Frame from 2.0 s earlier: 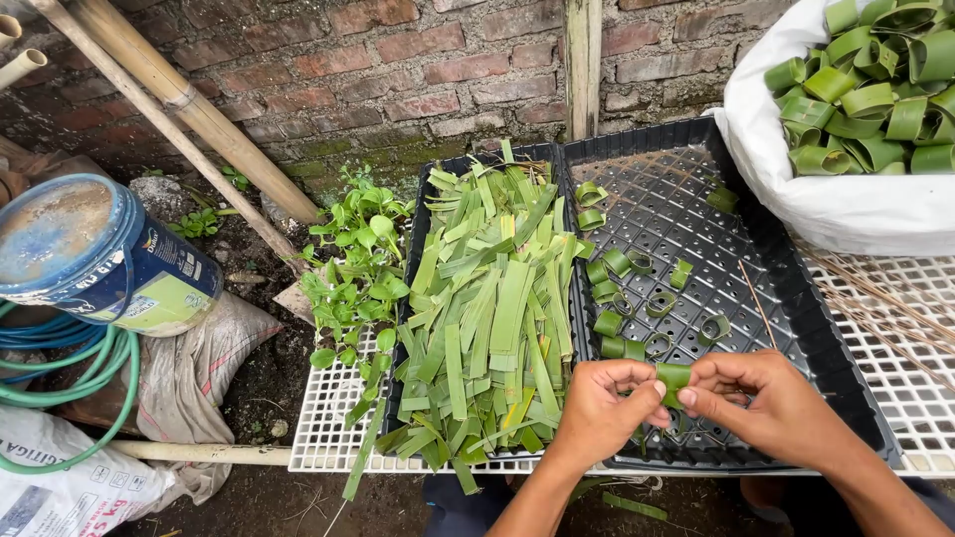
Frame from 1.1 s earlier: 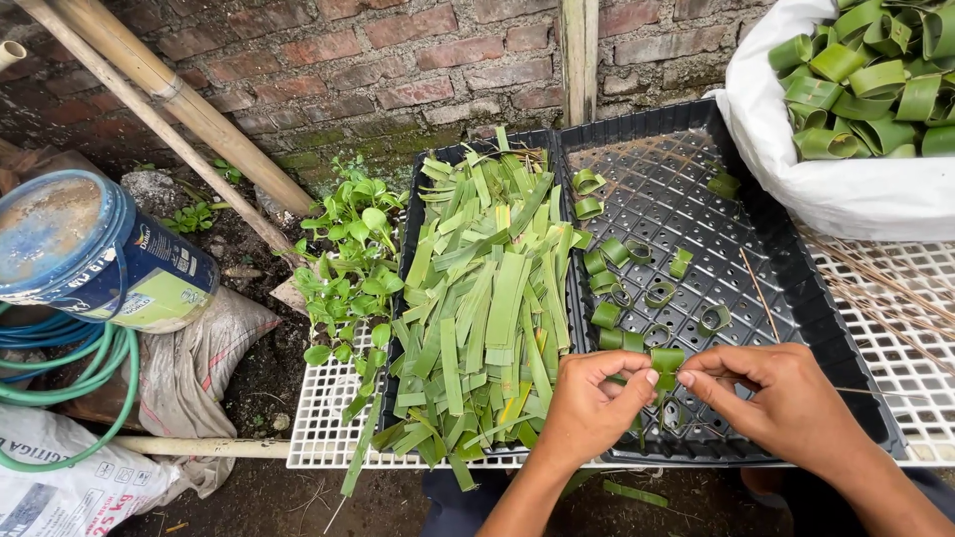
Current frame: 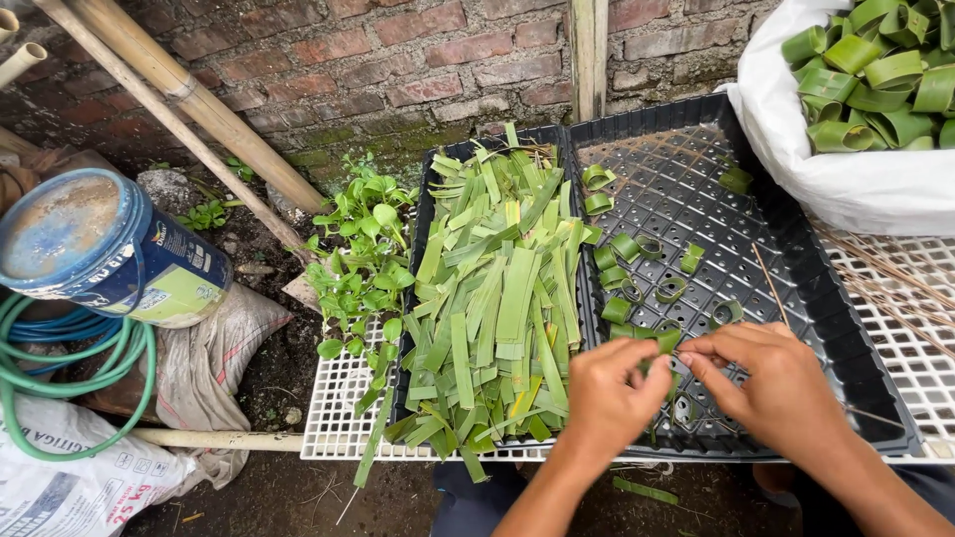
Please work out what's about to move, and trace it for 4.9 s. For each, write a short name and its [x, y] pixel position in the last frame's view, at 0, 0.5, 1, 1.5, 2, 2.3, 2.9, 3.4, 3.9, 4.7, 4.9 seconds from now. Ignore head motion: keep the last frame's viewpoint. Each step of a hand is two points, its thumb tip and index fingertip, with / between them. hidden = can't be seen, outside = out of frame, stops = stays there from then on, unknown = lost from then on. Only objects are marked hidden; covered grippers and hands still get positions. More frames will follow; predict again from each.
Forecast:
green leaf ring: [668, 340] [664, 392] [664, 392] [664, 392] [664, 392] [664, 392] hidden hidden hidden hidden hidden
green leaf strip: hidden hidden hidden [480, 274] [557, 282] [628, 342] [638, 420] [606, 333] [627, 346] [650, 384] [647, 386]
thin brown stick: [859, 413] [872, 417] [867, 416] hidden hidden hidden hidden hidden hidden [729, 432] [731, 436]
left hand: [658, 361]/[670, 361] [617, 320]/[615, 297] [501, 289]/[500, 287] [475, 286]/[472, 281] [547, 306]/[546, 297] [616, 353]/[618, 347] [507, 298]/[504, 292] [608, 341]/[609, 345] [619, 354]/[621, 332] [623, 359]/[650, 358] [618, 362]/[649, 358]
right hand: [687, 363]/[685, 358] [709, 350]/[703, 349] [697, 363]/[692, 367] [687, 381]/[685, 383] [675, 381]/[667, 370] [668, 367]/[665, 324] [635, 410]/[646, 435] [638, 393]/[624, 377] [642, 405]/[630, 396] [666, 385]/[659, 377] [677, 381]/[655, 377]

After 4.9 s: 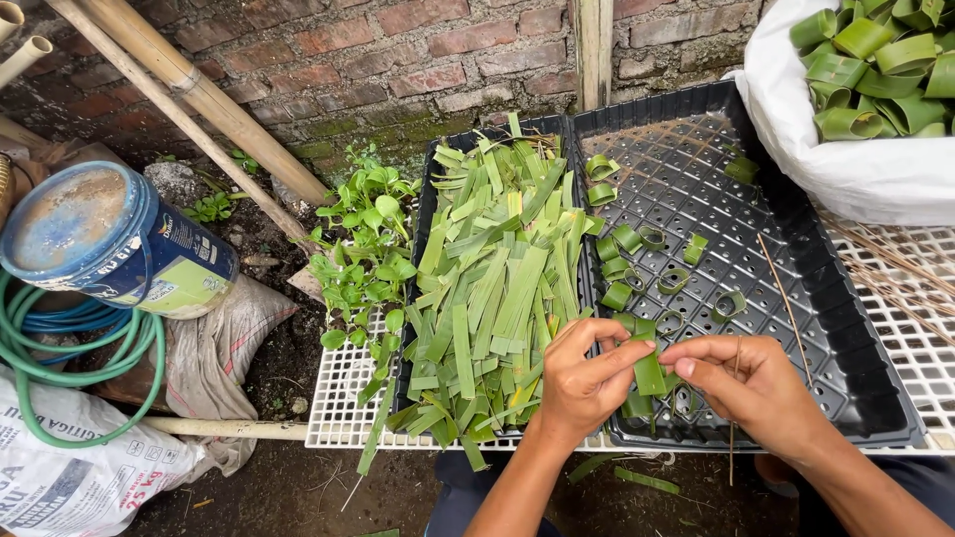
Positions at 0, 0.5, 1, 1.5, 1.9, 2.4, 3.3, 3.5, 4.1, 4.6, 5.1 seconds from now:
green leaf strip: [649, 371] [658, 371] [667, 356] [668, 337] [659, 332] [666, 341] [655, 330] [655, 334] [657, 336] [658, 332] [670, 344]
thin brown stick: [733, 421] [736, 426] [745, 419] [743, 424] [761, 429] [788, 436] [870, 413] [844, 417] [834, 421] [845, 377] [850, 363]
left hand: [621, 348]/[651, 342] [645, 355]/[665, 350] [659, 367]/[665, 364] [670, 358]/[670, 357] [660, 352]/[657, 346] [667, 354]/[661, 341] [667, 349]/[671, 343] [659, 350]/[673, 339] [656, 347]/[666, 361] [658, 348]/[662, 324] [663, 351]/[669, 346]
right hand: [680, 366]/[658, 363] [666, 378]/[666, 368] [683, 360]/[694, 339] [683, 358]/[689, 336] [674, 361]/[672, 352] [702, 356]/[688, 333] [687, 360]/[680, 350] [684, 362]/[685, 357] [677, 362]/[672, 351] [676, 357]/[676, 335] [678, 360]/[681, 356]

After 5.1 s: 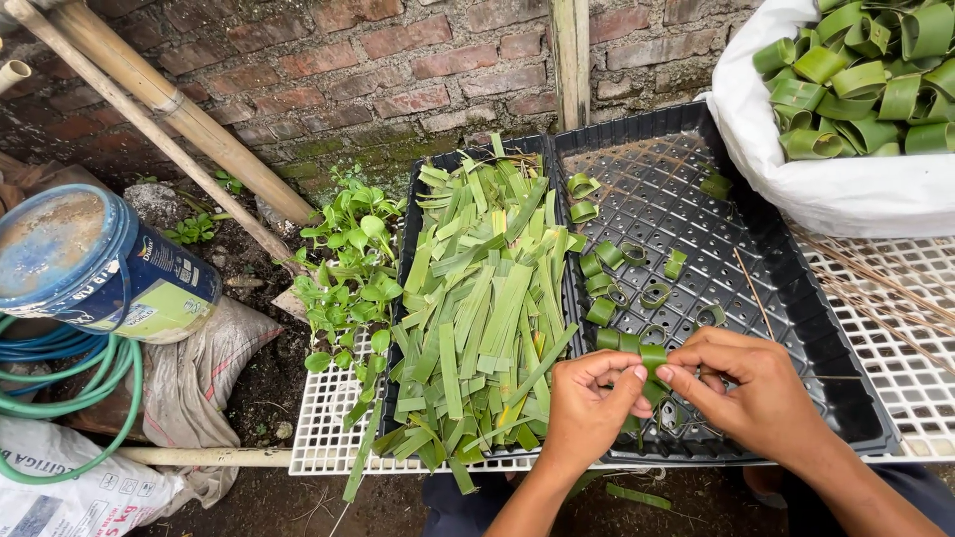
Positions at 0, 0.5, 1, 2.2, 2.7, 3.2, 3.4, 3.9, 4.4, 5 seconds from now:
green leaf strip: [654, 362] [657, 377] [649, 361] [665, 370] [667, 378] stops
left hand: [647, 369]/[653, 364] [654, 384]/[658, 378] [639, 367]/[647, 362] [644, 360]/[649, 358] [555, 316]/[567, 300] [472, 310]/[478, 313] [466, 310]/[448, 291] [477, 305]/[474, 302] [518, 318]/[502, 320] [488, 305]/[482, 304]
right hand: [662, 378]/[665, 374] [665, 388]/[656, 393] [670, 382]/[662, 371] [679, 357]/[679, 354] [682, 353]/[677, 352] [677, 373]/[671, 370] [678, 374]/[672, 372] [680, 378]/[672, 382] [668, 381]/[662, 389] [684, 381]/[678, 391]

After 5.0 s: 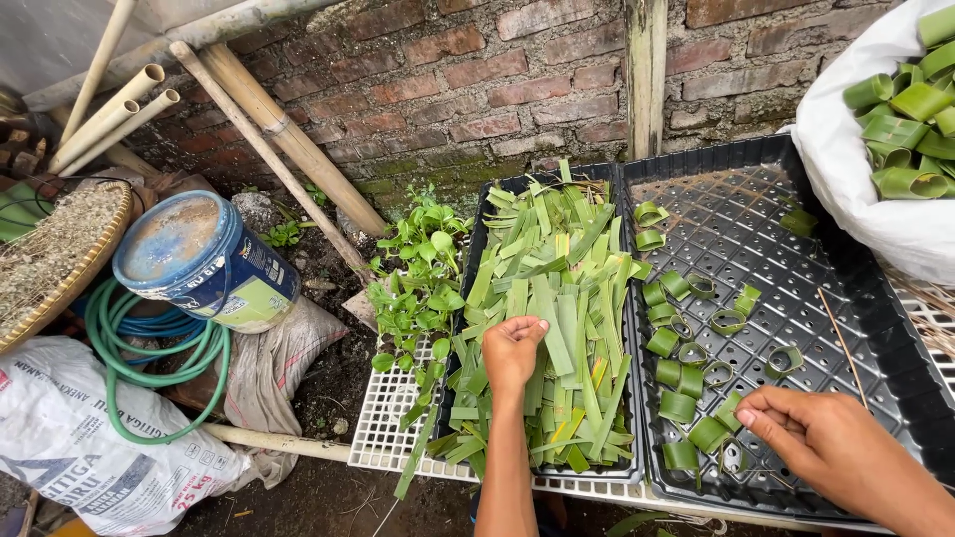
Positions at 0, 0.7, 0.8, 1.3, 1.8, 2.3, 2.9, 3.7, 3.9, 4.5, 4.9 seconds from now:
green leaf strip: [551, 325] [721, 448] [716, 451] [731, 408] [681, 395] [691, 385] [709, 417] [704, 417] [716, 402] [713, 410] [712, 394]
left hand: [545, 324]/[539, 322] [716, 408]/[718, 392] [711, 399]/[713, 395] [528, 322]/[490, 302] [676, 375]/[676, 370] [688, 388]/[683, 373] [685, 392]/[706, 392] [680, 392]/[699, 391] [689, 399]/[692, 398] [699, 401]/[703, 405] [715, 412]/[711, 418]
right hand: [746, 420]/[740, 431] [732, 406]/[735, 421] [724, 414]/[722, 423] [785, 377]/[776, 375] [750, 436]/[729, 400] [710, 435]/[699, 432] [713, 425]/[704, 441] [715, 429]/[705, 439] [731, 415]/[715, 419] stops

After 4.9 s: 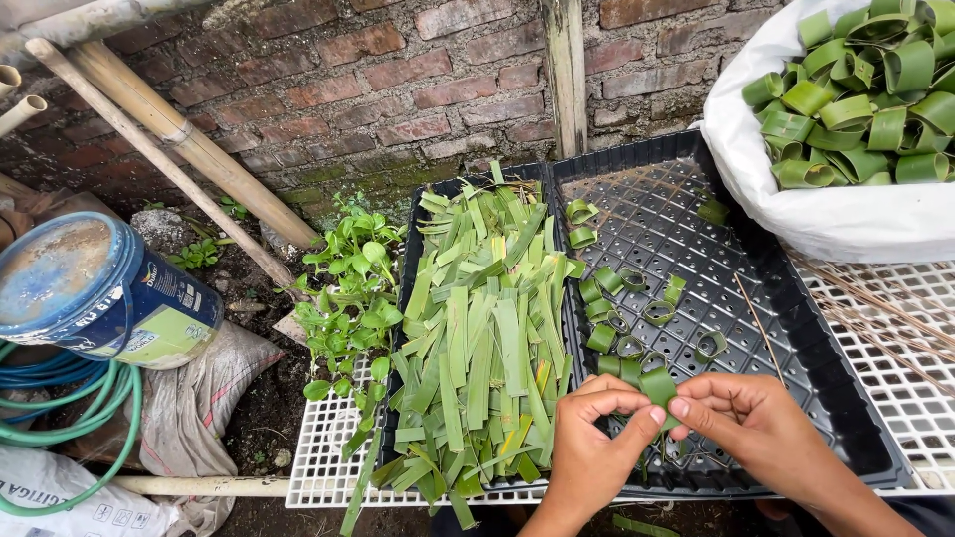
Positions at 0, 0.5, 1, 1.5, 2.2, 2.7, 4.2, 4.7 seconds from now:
thin brown stick: hidden hidden hidden [862, 456] [834, 426] [815, 406] [819, 397] [830, 404]
left hand: [663, 408]/[660, 413] [653, 399]/[650, 394] [656, 398]/[664, 392] [659, 400]/[665, 393] [650, 407]/[663, 394] [652, 398]/[667, 387] [650, 411]/[653, 409] [648, 406]/[660, 407]
right hand: [675, 409]/[663, 413] [665, 416]/[657, 404] [718, 384]/[710, 389] [685, 418]/[679, 410] [673, 425]/[676, 416] [672, 411]/[674, 397] [681, 421]/[674, 414] [682, 416]/[679, 417]

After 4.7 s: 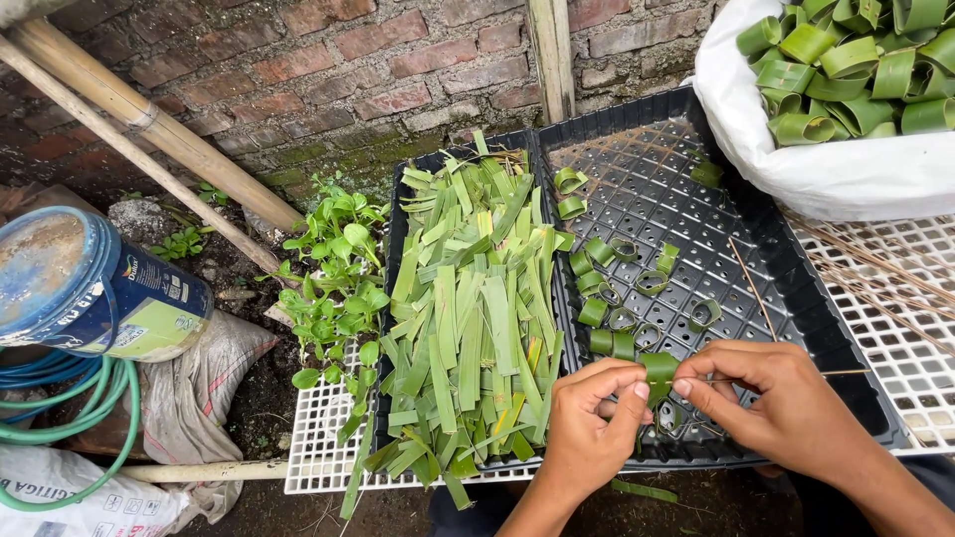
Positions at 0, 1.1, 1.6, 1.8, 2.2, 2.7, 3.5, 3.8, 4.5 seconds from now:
green leaf strip: [660, 370] [643, 357] [686, 402] [702, 418] [702, 418] hidden hidden hidden hidden
green leaf strip: hidden [498, 324] [498, 324] [495, 304] [492, 322] [504, 323] [615, 364] [641, 384] [647, 396]
left hand: [643, 383]/[655, 383] [643, 369]/[647, 360] [587, 327]/[585, 309] [503, 316]/[492, 307] [489, 314]/[473, 308] [495, 312]/[487, 305] [609, 358]/[608, 341] [621, 365]/[626, 349] [610, 373]/[638, 374]
right hand: [678, 391]/[675, 392] [672, 373]/[664, 373] [698, 361]/[683, 354] [695, 363]/[683, 360] [682, 371]/[675, 376] [670, 388]/[656, 373] [656, 406]/[634, 396] [655, 395]/[652, 385] [653, 393]/[641, 403]

